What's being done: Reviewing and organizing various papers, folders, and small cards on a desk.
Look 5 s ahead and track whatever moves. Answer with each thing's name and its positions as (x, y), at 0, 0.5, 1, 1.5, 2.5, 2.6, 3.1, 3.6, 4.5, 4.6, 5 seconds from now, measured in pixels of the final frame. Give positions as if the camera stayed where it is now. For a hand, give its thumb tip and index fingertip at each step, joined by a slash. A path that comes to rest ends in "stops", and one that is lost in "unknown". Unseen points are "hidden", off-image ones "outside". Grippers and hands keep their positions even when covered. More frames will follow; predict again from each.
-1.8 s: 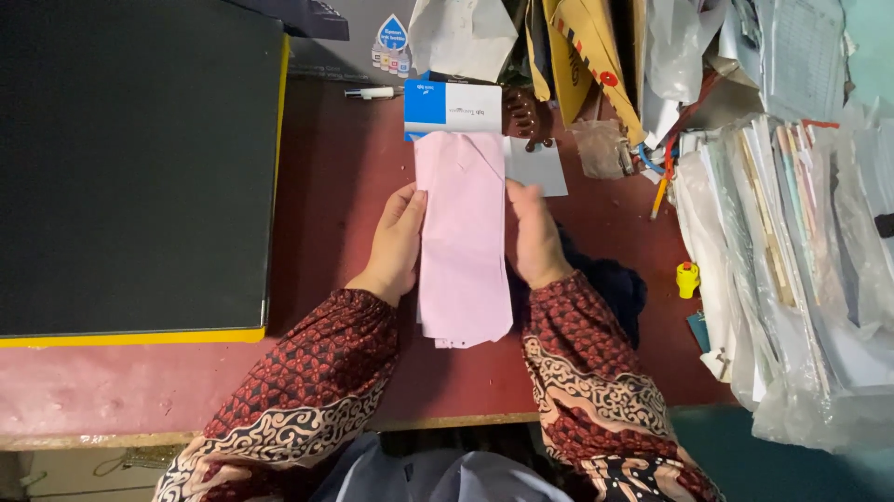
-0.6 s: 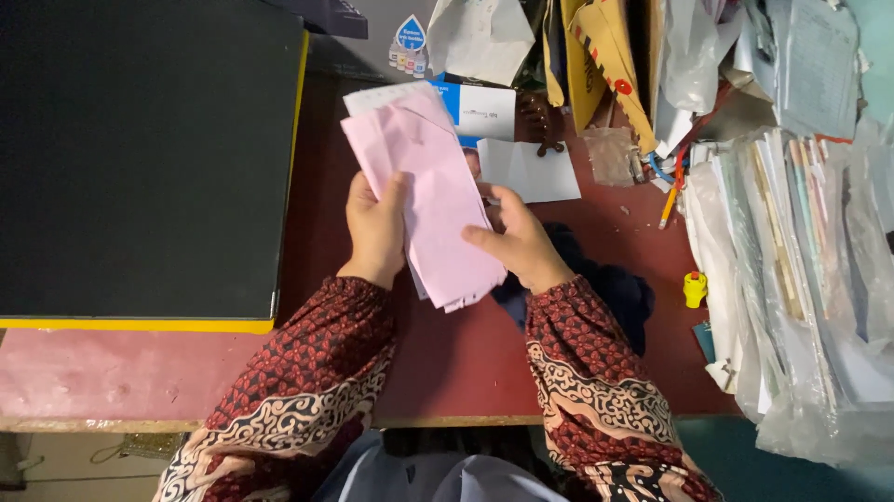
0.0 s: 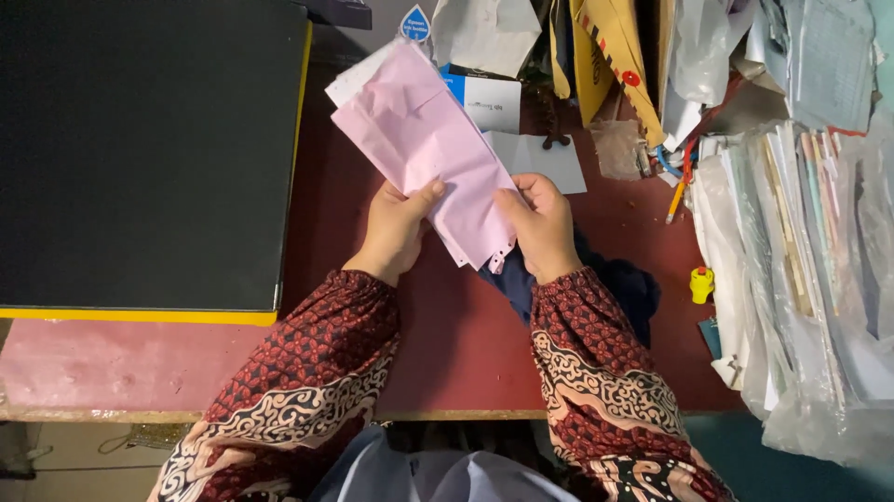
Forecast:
stack of pink and white papers: (426, 156) (395, 142) (424, 155) (428, 145) (443, 211) (453, 239) (506, 315) (714, 393) outside outside outside
left hand: (449, 179)/(434, 160) (420, 163)/(398, 154) (354, 137)/(364, 136) (395, 155)/(403, 145) (384, 163)/(402, 147) (375, 164)/(415, 150) (469, 245)/(471, 206) (595, 288)/(603, 257) outside outside outside
right hand: (498, 194)/(504, 190) (450, 226)/(463, 212) (486, 216)/(498, 184) (490, 200)/(515, 170) (557, 235)/(550, 233) (556, 263)/(544, 262) (607, 367)/(584, 345) (851, 486)/(854, 464) outside outside outside

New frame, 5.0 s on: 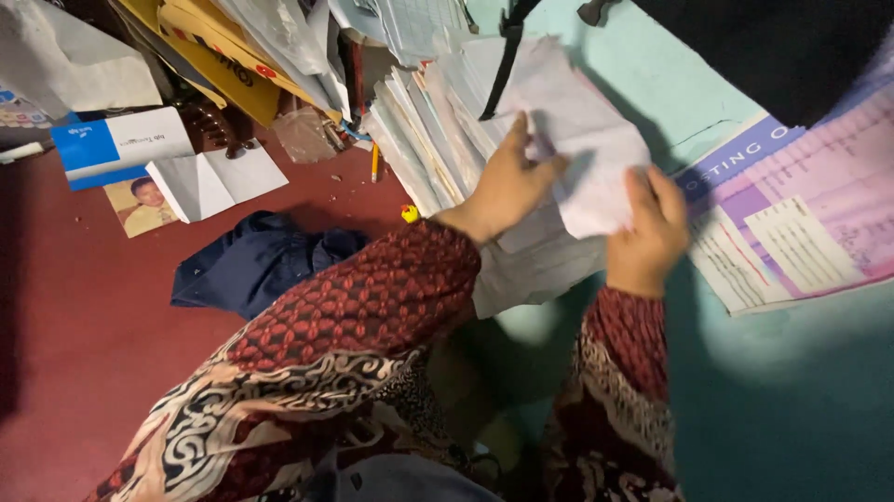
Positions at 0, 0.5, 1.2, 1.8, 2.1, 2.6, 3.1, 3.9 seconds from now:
stack of pink and white papers: (580, 139) (544, 130) (536, 107) stops
navy blue cloth: (258, 262) (258, 262) (258, 262) (273, 262) (105, 251) (111, 231) (31, 233) (216, 239)
left hand: (573, 160)/(525, 118) (551, 212)/(535, 163) (386, 299)/(388, 258) (79, 234)/(78, 218) outside outside outside outside
right hand: (632, 183)/(630, 172) (601, 174)/(589, 130) (429, 222)/(433, 192) (297, 254)/(274, 230) (156, 266)/(116, 242) (98, 252)/(96, 237) (14, 267)/outside (245, 274)/(220, 251)

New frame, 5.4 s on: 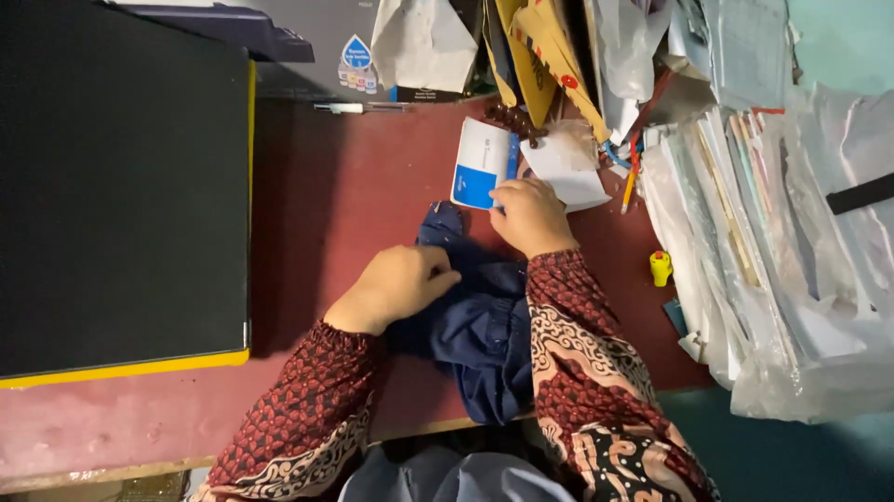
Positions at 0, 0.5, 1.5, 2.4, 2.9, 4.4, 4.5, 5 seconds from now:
blue and white booklet: (485, 166) (410, 203) (401, 193) (418, 207) (393, 194) (396, 197) (395, 199) (393, 192)
folded white paper: (566, 173) (566, 173) (554, 144) (413, 193) (388, 183) (391, 189) (392, 190) (388, 183)
photograph of a couple: (394, 219) (394, 219) (394, 219) (394, 219) (504, 188) (469, 198) (468, 199) (455, 179)
left hand: (453, 277)/(446, 275) (369, 184)/(403, 181) (406, 218)/(363, 164) (398, 207)/(380, 182) (373, 201)/(345, 176) (376, 204)/(348, 176) (377, 204)/(350, 177) (374, 199)/(343, 171)
right hand: (493, 209)/(492, 195) (453, 232)/(448, 230) (585, 161)/(590, 160) (495, 202)/(503, 185) (515, 193)/(529, 178) (499, 205)/(536, 169) (500, 201)/(545, 159) (498, 188)/(521, 156)

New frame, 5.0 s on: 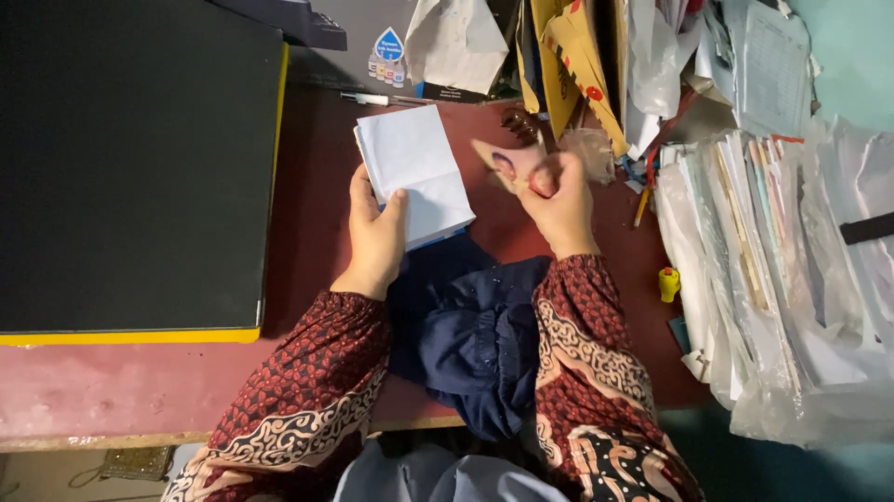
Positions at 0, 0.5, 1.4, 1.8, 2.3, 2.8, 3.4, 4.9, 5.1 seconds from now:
blue and white booklet: (416, 185) (408, 176) (432, 195) (426, 191) (441, 196) (461, 209) hidden (432, 170) (487, 160)
folded white paper: (413, 176) (403, 167) (424, 171) (424, 172) (446, 182) (468, 213) (421, 185) (438, 191) (476, 174)
photograph of a couple: (517, 167) (531, 153) (521, 136) (506, 163) (494, 180) (482, 162) (466, 138) (399, 138) (457, 107)
left hand: (400, 190)/(371, 160) (388, 185)/(361, 156) (408, 192)/(400, 169) (401, 186)/(398, 162) (415, 191)/(418, 184) (435, 211)/(434, 204) (405, 192)/(404, 175) (408, 189)/(365, 143) (420, 192)/(393, 148)
right hand: (520, 191)/(546, 161) (522, 183)/(571, 152) (510, 180)/(530, 162) (505, 194)/(523, 170) (498, 192)/(512, 165) (483, 212)/(503, 166) (506, 181)/(518, 174) (471, 200)/(467, 181) (520, 193)/(518, 174)

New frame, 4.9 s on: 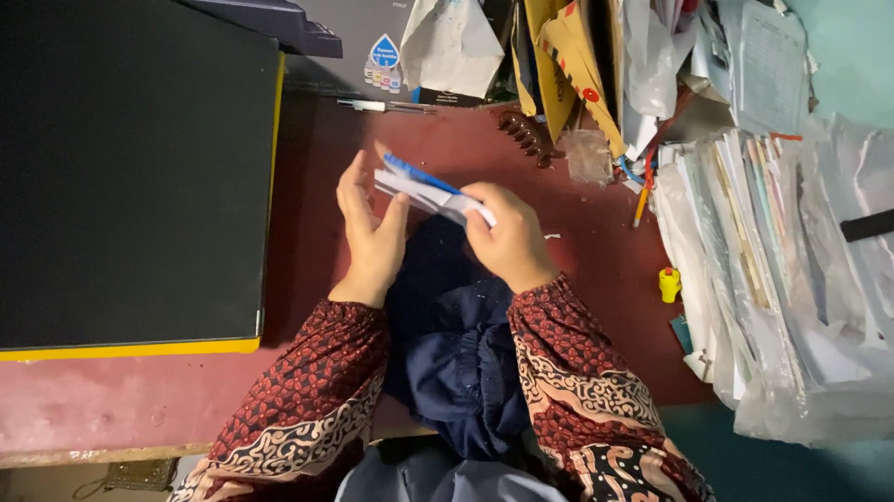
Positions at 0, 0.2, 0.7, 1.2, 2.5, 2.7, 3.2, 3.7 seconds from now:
navy blue cloth: (454, 342) (454, 342) (454, 342) (454, 342) (454, 342) (454, 342) (454, 342) (455, 265)
blue and white booklet: (426, 179) (481, 168) hidden hidden outside stops
folded white paper: (433, 198) (470, 182) (656, 301) (873, 344) (878, 254) stops
photograph of a couple: (387, 153) (438, 122) (652, 229) outside hidden hidden hidden hidden
left hand: (402, 198)/(358, 153) (414, 201)/(386, 158) (539, 315)/(553, 283) (745, 427)/(819, 383) (507, 439)/(533, 386) (511, 435)/(526, 376) (513, 293)/(520, 262) (448, 264)/(449, 232)
right hand: (466, 208)/(461, 189) (514, 201)/(511, 182) (689, 355)/(729, 343) outside (667, 325)/(668, 312) (660, 302)/(668, 276) (524, 317)/(542, 265) (440, 286)/(441, 249)

